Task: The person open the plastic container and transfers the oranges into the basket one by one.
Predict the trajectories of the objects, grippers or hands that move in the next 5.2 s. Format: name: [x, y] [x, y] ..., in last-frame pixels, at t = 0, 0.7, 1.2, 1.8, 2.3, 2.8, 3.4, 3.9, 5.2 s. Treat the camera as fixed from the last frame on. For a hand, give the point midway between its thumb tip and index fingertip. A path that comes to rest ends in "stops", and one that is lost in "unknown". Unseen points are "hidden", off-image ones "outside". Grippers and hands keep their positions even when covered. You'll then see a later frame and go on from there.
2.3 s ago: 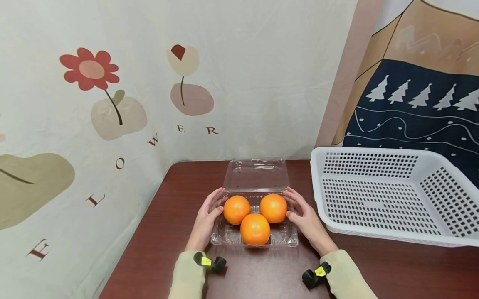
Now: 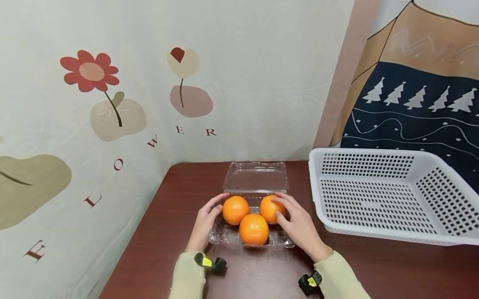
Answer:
orange: [272, 209] [272, 210] [271, 210] [269, 211] [270, 211] [270, 207] [274, 201] [273, 204] [291, 192]
right hand: [267, 207] [263, 211] [263, 211] [262, 212] [261, 211] [262, 207] [267, 201] [264, 203] [280, 193]

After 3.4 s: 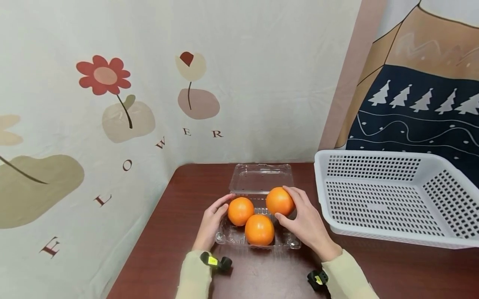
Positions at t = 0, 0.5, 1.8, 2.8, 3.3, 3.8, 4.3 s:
orange: [280, 202] [279, 204] [297, 193] [317, 177] [329, 169] [338, 165] [343, 167]
right hand: [273, 202] [270, 204] [286, 194] [307, 176] [319, 169] [328, 165] [333, 166]

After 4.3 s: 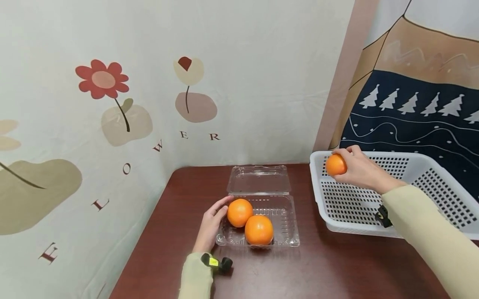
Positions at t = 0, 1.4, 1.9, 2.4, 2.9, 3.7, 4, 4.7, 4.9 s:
orange: [338, 166] [341, 173] [337, 175] [335, 178] [336, 178] [338, 179] stops
right hand: [328, 165] [333, 171] [327, 173] [326, 174] [328, 177] stops

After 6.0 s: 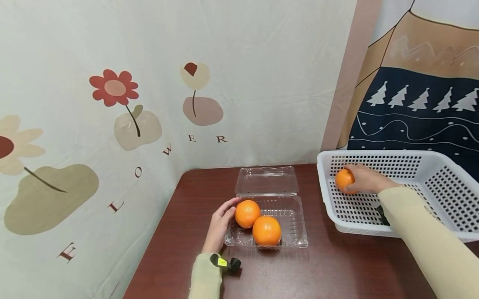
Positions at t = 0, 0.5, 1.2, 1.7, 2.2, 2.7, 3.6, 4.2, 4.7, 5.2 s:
right hand: [338, 180] [340, 177] [340, 171] [339, 170] [333, 167] [326, 168] [306, 177] [298, 185] [294, 192] [290, 198]

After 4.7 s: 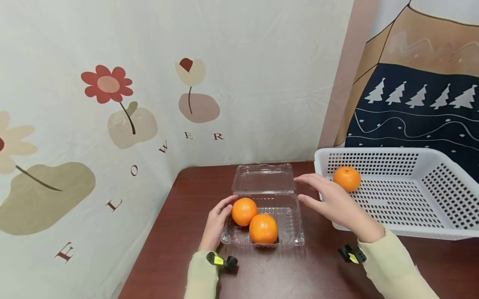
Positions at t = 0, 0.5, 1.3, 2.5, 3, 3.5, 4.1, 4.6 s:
right hand: [291, 190] [287, 196] [280, 204] [267, 217] [263, 223] [258, 226] stops

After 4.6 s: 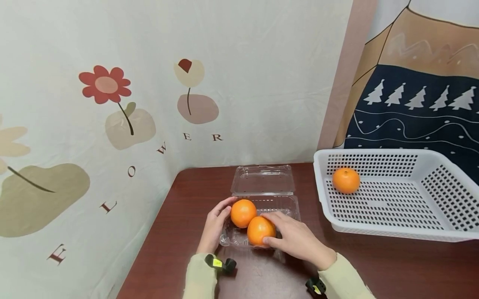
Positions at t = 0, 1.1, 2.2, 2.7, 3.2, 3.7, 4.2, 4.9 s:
orange: [261, 231] [261, 231] [260, 231] [260, 231] [262, 231] [266, 230] [267, 228] [268, 221]

